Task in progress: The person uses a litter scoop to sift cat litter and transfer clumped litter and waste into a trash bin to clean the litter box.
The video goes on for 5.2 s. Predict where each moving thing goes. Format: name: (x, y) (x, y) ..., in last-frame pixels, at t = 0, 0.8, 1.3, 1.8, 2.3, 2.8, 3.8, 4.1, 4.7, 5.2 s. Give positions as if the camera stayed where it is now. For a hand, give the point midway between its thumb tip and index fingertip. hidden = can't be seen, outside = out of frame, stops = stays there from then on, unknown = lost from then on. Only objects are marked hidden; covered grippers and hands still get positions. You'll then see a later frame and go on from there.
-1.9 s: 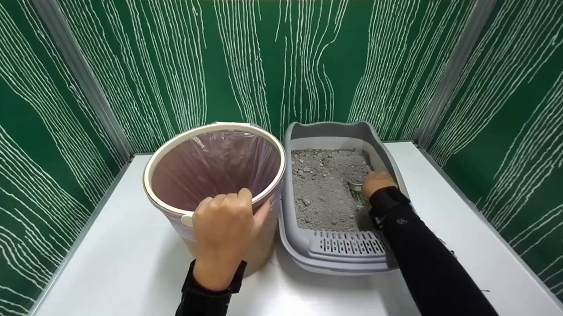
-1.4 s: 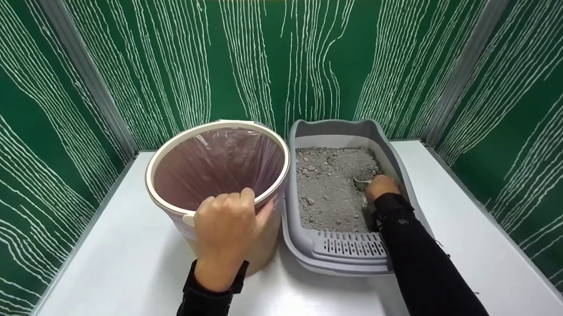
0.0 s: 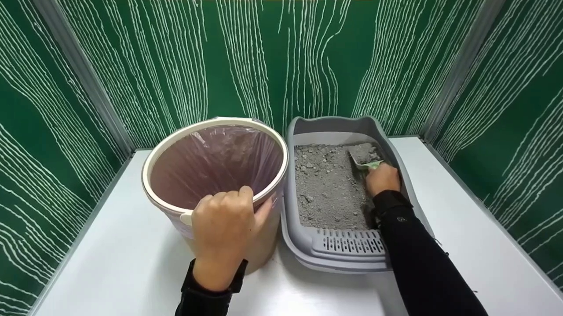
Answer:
green slotted litter scoop: (364, 156) (359, 150) (359, 150) (357, 150) (357, 148) (357, 150) (356, 146) (357, 148) (358, 147) (352, 146)
right hand: (384, 169) (380, 164) (380, 163) (378, 164) (379, 162) (379, 162) (379, 160) (379, 160) (379, 160) (375, 158)

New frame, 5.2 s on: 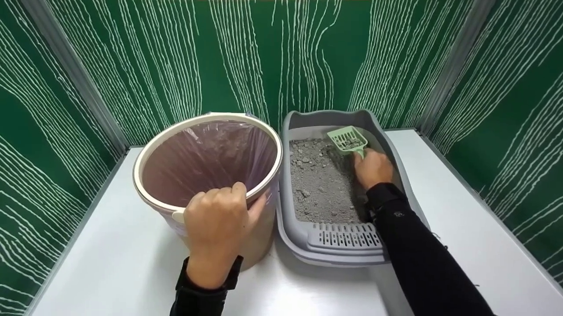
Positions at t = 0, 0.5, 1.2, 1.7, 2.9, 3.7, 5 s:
green slotted litter scoop: (347, 140) (335, 119) (280, 98) (246, 141) (355, 133) (355, 167) (352, 154)
right hand: (370, 152) (361, 132) (323, 106) (293, 142) (387, 138) (379, 170) (371, 161)

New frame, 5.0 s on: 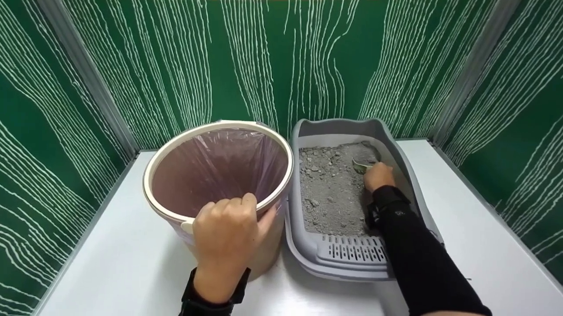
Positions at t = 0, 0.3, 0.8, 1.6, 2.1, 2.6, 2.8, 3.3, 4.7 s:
green slotted litter scoop: (362, 164) (365, 161) (362, 151) (356, 162) (355, 156) (356, 150) (358, 148) (363, 145) (358, 145)
right hand: (382, 171) (381, 167) (383, 160) (380, 166) (374, 166) (370, 164) (375, 159) stops

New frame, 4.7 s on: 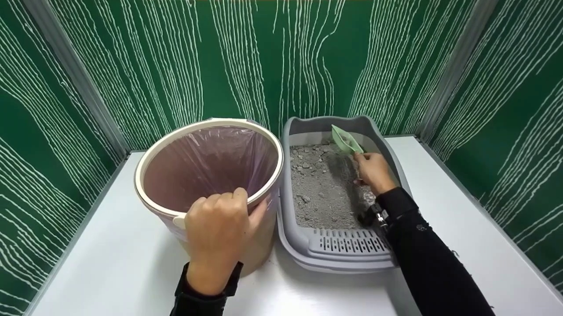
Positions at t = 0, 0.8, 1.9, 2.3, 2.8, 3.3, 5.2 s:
green slotted litter scoop: (347, 141) (346, 138) (334, 136) (293, 106) (248, 138) (238, 157) (331, 219)
right hand: (366, 153) (368, 152) (359, 146) (330, 114) (287, 135) (284, 150) (348, 215)

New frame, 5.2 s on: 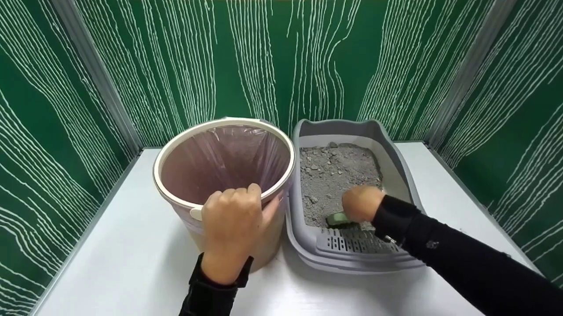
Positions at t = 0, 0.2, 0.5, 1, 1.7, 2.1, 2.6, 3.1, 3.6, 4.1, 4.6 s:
green slotted litter scoop: (339, 219) (336, 214) (334, 202) (331, 185) (337, 157) (339, 157) (338, 154) (337, 150) stops

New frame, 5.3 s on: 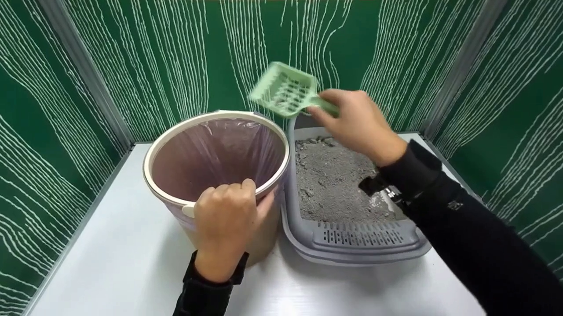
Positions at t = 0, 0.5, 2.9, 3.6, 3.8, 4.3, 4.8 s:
green slotted litter scoop: (284, 90) (231, 156) (305, 181) (312, 154) (315, 149) (317, 144) (317, 140)
right hand: (322, 111) (285, 151) (323, 184) (332, 166) (336, 163) (338, 158) (341, 157)

